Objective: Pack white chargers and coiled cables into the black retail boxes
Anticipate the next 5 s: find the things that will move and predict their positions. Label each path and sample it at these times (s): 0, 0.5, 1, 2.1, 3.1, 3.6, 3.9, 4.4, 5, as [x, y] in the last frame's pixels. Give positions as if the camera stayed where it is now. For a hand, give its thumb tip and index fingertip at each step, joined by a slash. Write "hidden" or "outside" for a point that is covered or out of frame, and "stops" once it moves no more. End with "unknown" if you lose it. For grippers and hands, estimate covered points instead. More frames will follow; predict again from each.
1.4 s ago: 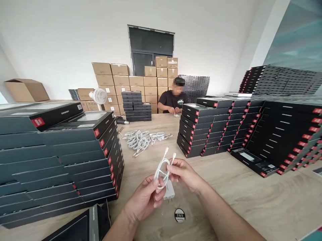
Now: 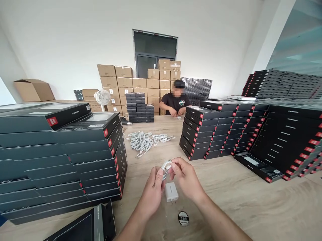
coiled white cable: [166, 169] [164, 167] [161, 170] [163, 171] [161, 175] [167, 177] [176, 172] [175, 174] [173, 171]
left hand: [164, 168]/[166, 177] [160, 165]/[166, 171] [165, 169]/[164, 173] [165, 168]/[164, 175] [167, 179]/[164, 184] [171, 172]/[170, 178] [171, 174]/[169, 181] [179, 181]/[176, 184] [171, 177]/[171, 179]
right hand: [170, 162]/[170, 168] [173, 159]/[175, 154] [169, 164]/[164, 165] [170, 180]/[172, 193] [167, 175]/[160, 176] [170, 162]/[165, 159] [182, 155]/[174, 154] [182, 156]/[172, 157] [182, 155]/[174, 161]

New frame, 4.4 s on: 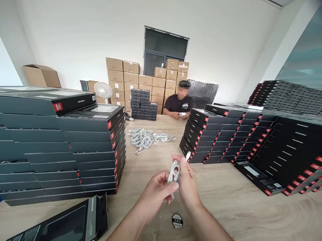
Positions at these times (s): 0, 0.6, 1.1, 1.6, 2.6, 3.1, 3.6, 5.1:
coiled white cable: [174, 175] [172, 171] [173, 170] [179, 173] [180, 180] [163, 169] [165, 165] [153, 172]
left hand: [178, 182]/[174, 185] [171, 177]/[169, 179] [169, 173]/[165, 169] [173, 181]/[174, 186] [177, 188]/[184, 198] [167, 182]/[163, 187] [167, 177]/[167, 185] [158, 170]/[156, 169]
right hand: [183, 157]/[172, 157] [184, 156]/[174, 162] [183, 158]/[180, 164] [184, 155]/[183, 166] [179, 157]/[178, 170] [169, 175]/[165, 163] [171, 176]/[163, 171] [165, 172]/[165, 173]

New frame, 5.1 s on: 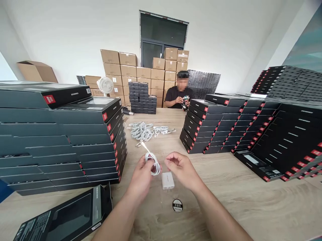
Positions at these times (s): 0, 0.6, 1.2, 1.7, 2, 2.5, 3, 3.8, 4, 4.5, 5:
coiled white cable: [152, 163] [153, 157] [154, 156] [154, 159] [163, 174] [169, 171] [182, 159] [166, 164] [158, 164] [160, 164] [159, 167]
clear plastic tray with white charger: [170, 191] [170, 191] [170, 191] [170, 191] [170, 191] [170, 191] [170, 194] [158, 158] [150, 158] [153, 155] [153, 157]
left hand: [157, 160]/[155, 160] [160, 161]/[153, 149] [156, 159]/[157, 152] [156, 159]/[158, 152] [163, 167]/[169, 171] [164, 162]/[172, 169] [162, 203]/[154, 202] [163, 166]/[161, 161] [157, 162]/[154, 163] stops
right hand: [164, 162]/[165, 163] [161, 164]/[164, 165] [163, 161]/[164, 163] [159, 168]/[166, 171] [166, 158]/[165, 155] [171, 152]/[167, 159] [186, 142]/[184, 152] [169, 151]/[170, 155] [162, 157]/[159, 151] [161, 162]/[160, 154] [165, 164]/[165, 160]

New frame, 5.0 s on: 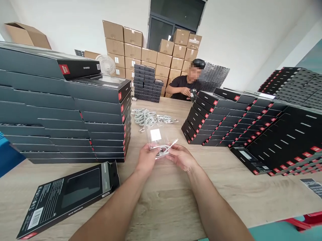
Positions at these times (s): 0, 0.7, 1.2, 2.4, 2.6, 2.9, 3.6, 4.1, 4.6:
coiled white cable: [163, 151] [160, 155] [162, 156] [170, 150] [168, 154] [169, 156] [161, 145] [158, 145] [158, 150]
clear plastic tray with white charger: [158, 142] [156, 145] [157, 147] [165, 161] stops
left hand: [163, 147]/[159, 147] [160, 147]/[162, 141] [161, 150]/[163, 142] [171, 149]/[167, 151] [170, 150]/[171, 152] [173, 151]/[175, 155] [165, 142]/[165, 141] [165, 144]/[159, 141] [167, 143]/[162, 142]
right hand: [168, 149]/[167, 146] [165, 152]/[163, 147] [171, 143]/[170, 144] [181, 139]/[180, 138] [175, 143]/[179, 135] [177, 141]/[175, 137] [171, 145]/[172, 142] [166, 157]/[163, 151] [163, 148]/[164, 154]

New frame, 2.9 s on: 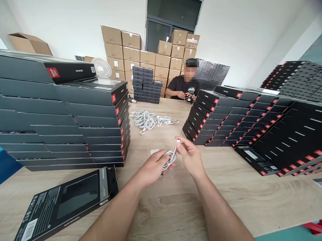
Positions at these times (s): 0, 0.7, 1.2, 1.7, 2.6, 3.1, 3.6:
coiled white cable: [169, 159] [160, 148] [157, 148] [157, 153] [164, 149] [164, 153] [168, 156]
left hand: [172, 154]/[175, 158] [164, 145]/[164, 144] [164, 147]/[158, 144] [166, 146]/[161, 144] [169, 147]/[170, 143] [170, 146]/[170, 144] [171, 153]/[175, 149]
right hand: [176, 143]/[175, 138] [171, 148]/[172, 145] [166, 160]/[163, 154] [162, 151]/[164, 157] [168, 155]/[167, 157] [172, 150]/[173, 151] [181, 141]/[181, 144]

